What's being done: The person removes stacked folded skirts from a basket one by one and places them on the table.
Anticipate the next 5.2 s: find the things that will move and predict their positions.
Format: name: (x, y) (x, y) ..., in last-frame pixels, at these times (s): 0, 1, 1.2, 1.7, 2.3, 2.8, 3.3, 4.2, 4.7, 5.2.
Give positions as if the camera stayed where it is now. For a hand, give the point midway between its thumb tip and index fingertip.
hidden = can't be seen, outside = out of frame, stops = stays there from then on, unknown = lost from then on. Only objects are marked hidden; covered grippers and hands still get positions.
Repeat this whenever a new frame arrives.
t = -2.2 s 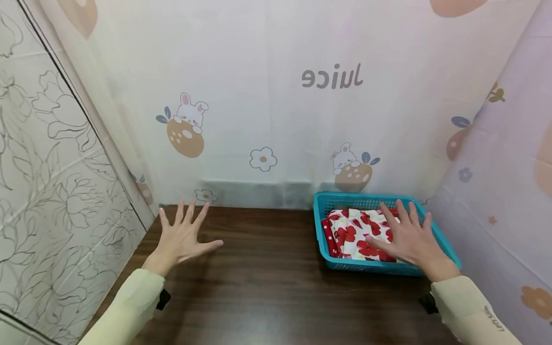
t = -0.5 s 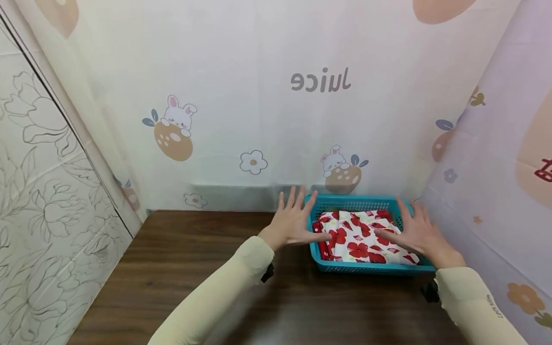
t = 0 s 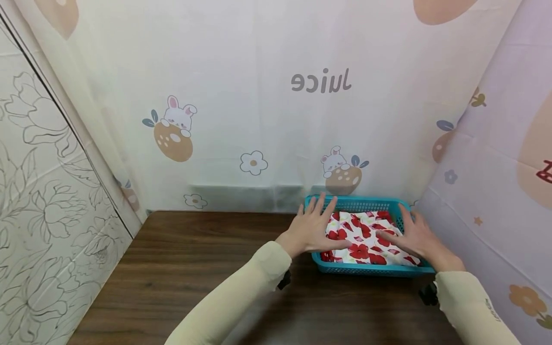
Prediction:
folded white skirt with red flowers: (361, 237) (361, 237) (361, 237) (364, 235) (365, 235) (365, 236) (366, 238) (368, 239) (363, 230) (355, 218)
left hand: (352, 219) (364, 226) (360, 224) (354, 228) (350, 228) (361, 237) (364, 245) (364, 238) (359, 229) (347, 215)
right hand: (400, 219) (405, 226) (406, 227) (406, 227) (405, 232) (398, 235) (395, 240) (396, 237) (394, 228) (383, 217)

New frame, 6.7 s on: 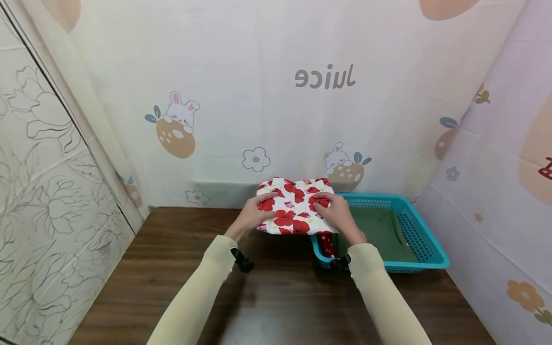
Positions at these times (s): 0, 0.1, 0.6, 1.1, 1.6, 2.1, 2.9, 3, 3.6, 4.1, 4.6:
folded white skirt with red flowers: (295, 205) (292, 205) (276, 211) (261, 216) (245, 220) (234, 224) (220, 225) (220, 226) (213, 232) (210, 234) (207, 234)
left hand: (286, 203) (283, 204) (267, 210) (251, 214) (236, 219) (225, 223) (211, 223) (210, 223) (206, 228) (202, 230) (199, 228)
right hand: (323, 201) (320, 202) (303, 207) (287, 213) (271, 221) (260, 225) (246, 226) (245, 227) (241, 234) (239, 236) (235, 237)

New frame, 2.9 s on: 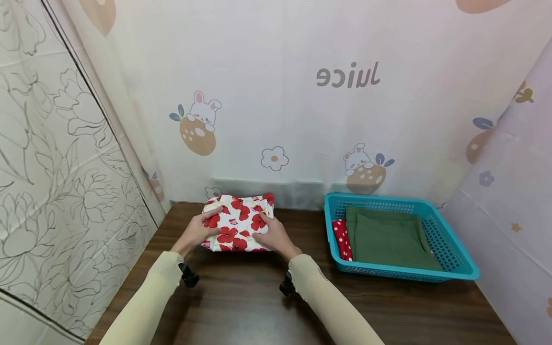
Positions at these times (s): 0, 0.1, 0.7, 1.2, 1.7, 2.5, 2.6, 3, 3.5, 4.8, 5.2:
folded white skirt with red flowers: (238, 222) (237, 223) (231, 228) (228, 230) stops
left hand: (229, 219) (228, 220) (224, 225) (221, 226) (217, 224) (212, 230) (211, 230) (210, 231) (225, 215) (269, 207) (289, 206)
right hand: (263, 224) (262, 225) (258, 232) (255, 234) (252, 234) (253, 240) (252, 240) (253, 237) (266, 220) (328, 198) (350, 197)

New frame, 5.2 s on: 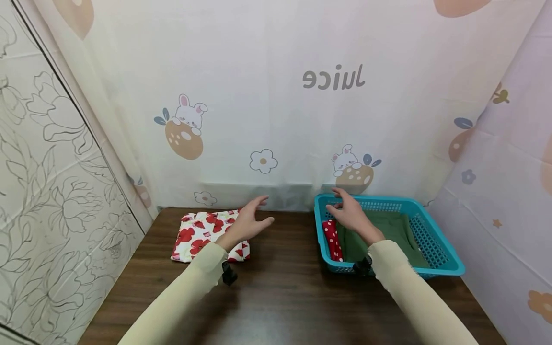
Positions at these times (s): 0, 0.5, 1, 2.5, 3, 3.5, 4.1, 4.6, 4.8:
left hand: (279, 208) (300, 209) (313, 208) (343, 211) (359, 216) (369, 223) (368, 223) (366, 227) (364, 228)
right hand: (339, 198) (360, 200) (375, 203) (398, 209) (406, 217) (409, 225) (411, 229) stops

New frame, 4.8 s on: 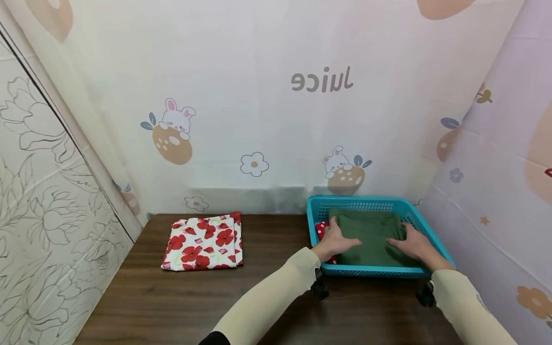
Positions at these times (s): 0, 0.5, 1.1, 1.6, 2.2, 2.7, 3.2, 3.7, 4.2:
folded dark green skirt: (371, 239) (371, 239) (369, 241) (365, 243) (364, 244) (363, 235) (349, 222) (328, 217) (300, 216)
left hand: (356, 229) (355, 232) (361, 230) (362, 239) (360, 236) (354, 222) (336, 208) (316, 203) (289, 206)
right hand: (407, 232) (405, 231) (394, 232) (386, 240) (386, 243) (385, 229) (375, 214) (355, 208) (326, 205)

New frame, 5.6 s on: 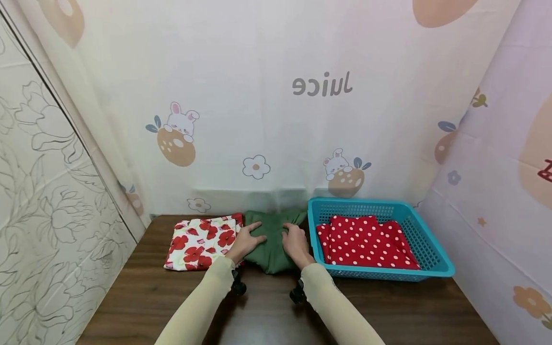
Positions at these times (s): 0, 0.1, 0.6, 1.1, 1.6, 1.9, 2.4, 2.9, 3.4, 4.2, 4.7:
folded dark green skirt: (273, 241) (272, 241) (263, 245) stops
left hand: (271, 230) (269, 231) (257, 236) (256, 237) (256, 237) (256, 237) (256, 237) (253, 236) (254, 225) (264, 216) unknown
right hand: (290, 229) (291, 230) (284, 235) (286, 234) (286, 233) (286, 234) (287, 233) (290, 232) (284, 231) (291, 208) (326, 215)

